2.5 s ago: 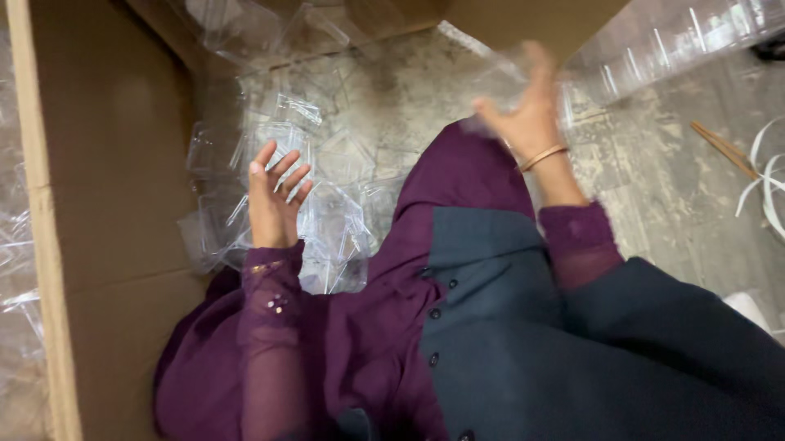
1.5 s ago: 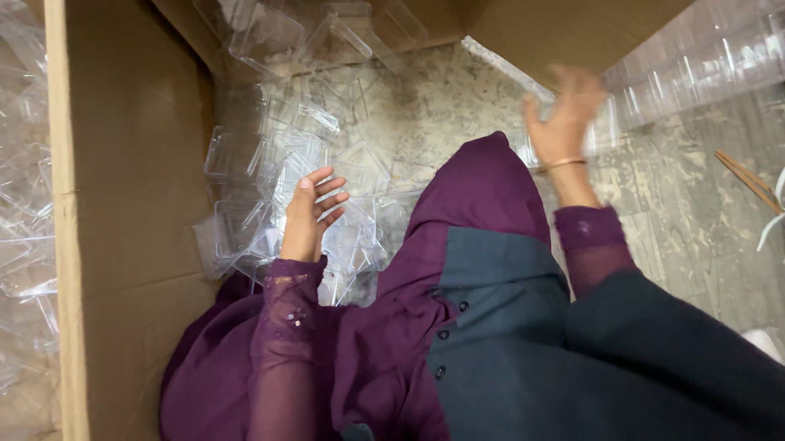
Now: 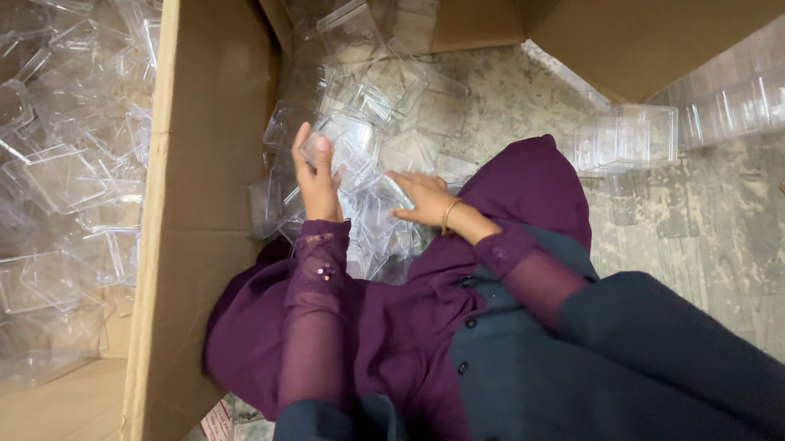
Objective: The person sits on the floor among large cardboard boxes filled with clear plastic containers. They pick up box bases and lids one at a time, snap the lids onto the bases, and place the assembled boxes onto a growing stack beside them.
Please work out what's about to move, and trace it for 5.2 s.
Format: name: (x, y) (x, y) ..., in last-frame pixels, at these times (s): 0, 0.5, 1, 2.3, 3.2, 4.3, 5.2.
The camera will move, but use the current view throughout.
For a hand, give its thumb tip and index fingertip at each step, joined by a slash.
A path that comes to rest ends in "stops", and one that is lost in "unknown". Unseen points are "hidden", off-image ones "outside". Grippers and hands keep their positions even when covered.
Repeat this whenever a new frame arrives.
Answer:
clear plastic lid: (336, 149) (322, 153) (321, 159) (340, 165) (369, 177) (363, 186) (640, 114)
clear plastic box base: hidden (383, 210) (469, 135) (456, 142) (386, 176) (383, 186) (634, 124)
left hand: (322, 142)/(306, 126) (288, 144)/(294, 130) (289, 147)/(297, 133) (305, 148)/(319, 131) (347, 161)/(375, 151) (352, 164)/(377, 158) (316, 157)/(346, 153)
right hand: (392, 212)/(383, 167) (398, 225)/(399, 196) (496, 123)/(491, 111) (477, 133)/(475, 122) (392, 224)/(387, 129) (379, 230)/(374, 139) (607, 122)/(671, 102)

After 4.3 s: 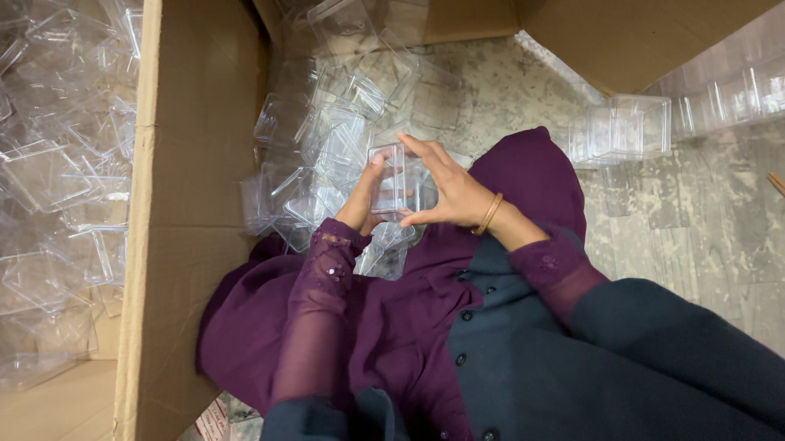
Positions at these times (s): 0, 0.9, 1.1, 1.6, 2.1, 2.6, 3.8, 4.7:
clear plastic lid: (388, 181) (659, 108) (653, 107) (661, 122) stops
clear plastic box base: (407, 181) (653, 118) (648, 117) (652, 127) stops
clear plastic lid: hidden (437, 106) (437, 106) (433, 113) (379, 156) (347, 160) (372, 184) (373, 186)
clear plastic box base: hidden hidden hidden hidden hidden (403, 158) (396, 181) (396, 185)
left hand: (374, 160)/(395, 154) (336, 153)/(365, 148) (339, 155)/(369, 151) (332, 156)/(359, 151) (360, 161)/(339, 140) (317, 156)/(326, 137) (355, 163)/(384, 153) (355, 163)/(384, 154)
right hand: (403, 225)/(400, 134) (624, 117)/(689, 96) (622, 119)/(686, 99) (437, 127)/(437, 104) (400, 163)/(391, 165) (431, 174)/(436, 161) (396, 226)/(389, 138) (396, 230)/(387, 142)

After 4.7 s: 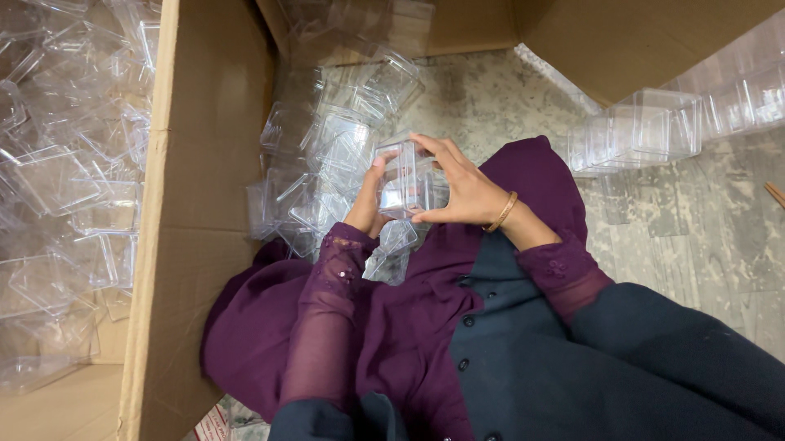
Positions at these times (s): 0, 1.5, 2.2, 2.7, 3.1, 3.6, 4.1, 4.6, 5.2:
clear plastic lid: (395, 179) (719, 89) (707, 92) (706, 105) stops
clear plastic box base: (417, 179) (707, 101) (697, 101) (694, 111) stops
clear plastic lid: hidden hidden hidden (407, 151) (422, 121) (412, 137) (361, 145) (355, 157) (371, 183)
left hand: (376, 158)/(402, 151) (360, 157)/(374, 149) (358, 154)/(378, 149) (358, 154)/(374, 150) (367, 155)/(367, 145) (379, 161)/(364, 142) (343, 146)/(340, 130) (314, 145)/(330, 125) (341, 147)/(375, 141)
right hand: (417, 223)/(410, 136) (667, 107)/(767, 57) (667, 95)/(756, 70) (415, 142)/(421, 125) (440, 112)/(441, 108) (423, 123)/(416, 124) (411, 177)/(409, 149) (419, 183)/(402, 175) (435, 133)/(433, 117)

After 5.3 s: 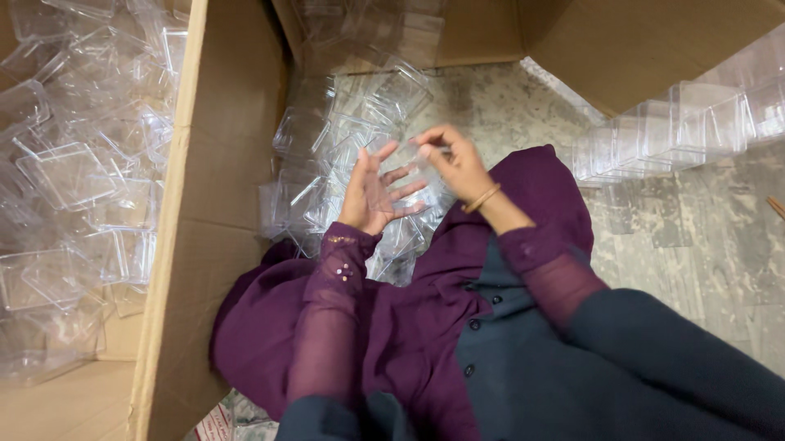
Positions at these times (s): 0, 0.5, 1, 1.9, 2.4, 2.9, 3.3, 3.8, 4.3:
clear plastic lid: (390, 184) (393, 181) (393, 180) (712, 77) (760, 83) (751, 90) stops
clear plastic box base: (424, 169) (426, 168) (414, 178) (702, 90) (747, 94) (736, 99) stops
clear plastic lid: hidden hidden hidden (403, 91) (403, 91) (403, 91) (403, 91) (416, 86) (421, 95)
left hand: (357, 151)/(392, 146) (367, 152)/(392, 148) (373, 154)/(399, 150) (352, 157)/(365, 150) (361, 158)/(376, 155) stops
right hand: (424, 149)/(421, 134) (424, 211)/(426, 125) (413, 224)/(403, 135) (672, 94)/(769, 48) (705, 98)/outside (718, 96)/outside (453, 127)/(455, 107) (407, 126)/(401, 104) (426, 111)/(426, 107)

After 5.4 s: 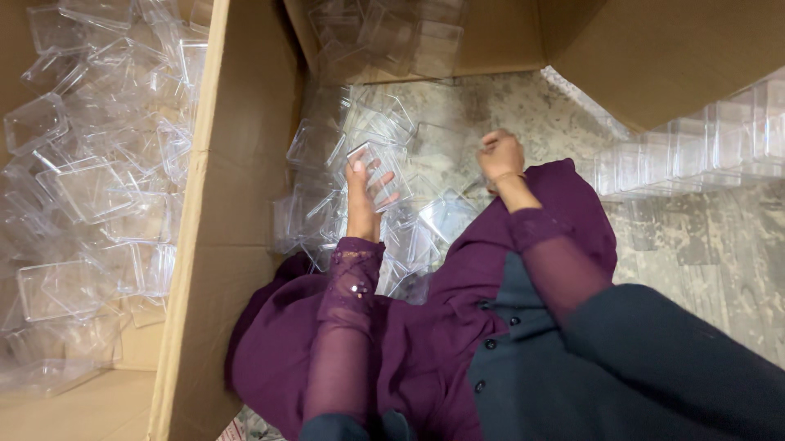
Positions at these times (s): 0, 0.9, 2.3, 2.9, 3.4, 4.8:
clear plastic box with lid: (671, 158) (671, 158) (671, 158) (671, 158) (671, 158) (737, 197)
clear plastic lid: (705, 150) (705, 150) (705, 150) (705, 150) (705, 150) (762, 195)
clear plastic box base: (696, 154) (696, 154) (696, 154) (696, 154) (696, 154) (747, 197)
clear plastic lid: (747, 139) (747, 139) (747, 139) (747, 139) (747, 139) outside
clear plastic box base: (734, 143) (734, 143) (734, 143) (734, 143) (734, 143) outside
clear plastic lid: (375, 174) (417, 202) (420, 194) outside outside outside
clear plastic box base: (451, 149) (452, 188) (448, 186) outside outside outside
stack of clear plastic boxes: (618, 169) (618, 169) (618, 169) (618, 169) (618, 169) (664, 205)
left hand: (356, 165)/(362, 149) (397, 181)/(421, 170) (389, 179)/(410, 166) (377, 179)/(390, 171) (376, 177)/(389, 170) (370, 189)/(380, 185)
right hand: (476, 142)/(479, 132) (437, 241)/(447, 150) (449, 241)/(445, 152) outside outside (644, 224)/(702, 212)

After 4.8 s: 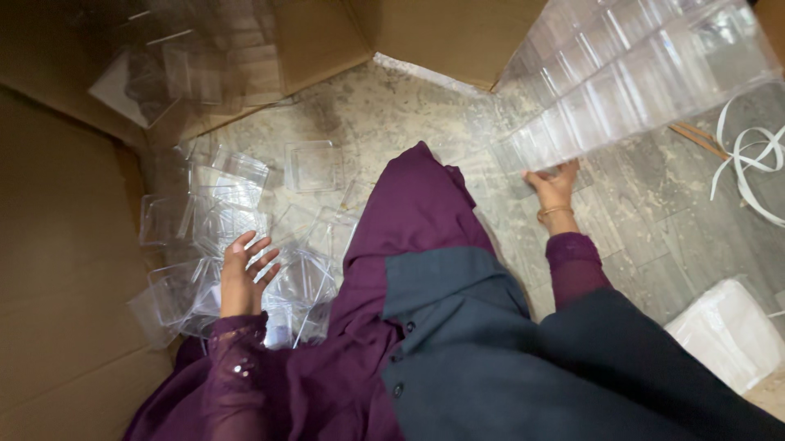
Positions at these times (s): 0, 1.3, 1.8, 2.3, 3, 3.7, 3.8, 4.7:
clear plastic lid: (314, 167) (314, 167) (317, 161) (316, 143) (222, 232) (243, 244) (283, 252) (286, 247)
clear plastic box base: (334, 233) (334, 233) (334, 233) (334, 233) (341, 224) (315, 199) (309, 223) (305, 231)
left hand: (236, 245)/(252, 234) (242, 268)/(232, 249) (293, 270)/(285, 248) (269, 253)/(260, 236) (231, 242)/(195, 224) (202, 243)/(210, 226) (237, 239)/(260, 220) (264, 231)/(284, 221)
right hand: (521, 172)/(565, 143) (451, 115)/(453, 101) (338, 187)/(311, 168) (328, 167)/(322, 160) (346, 215)/(337, 188) (330, 182)/(325, 172) (319, 202)/(313, 197) (305, 272)/(273, 203)

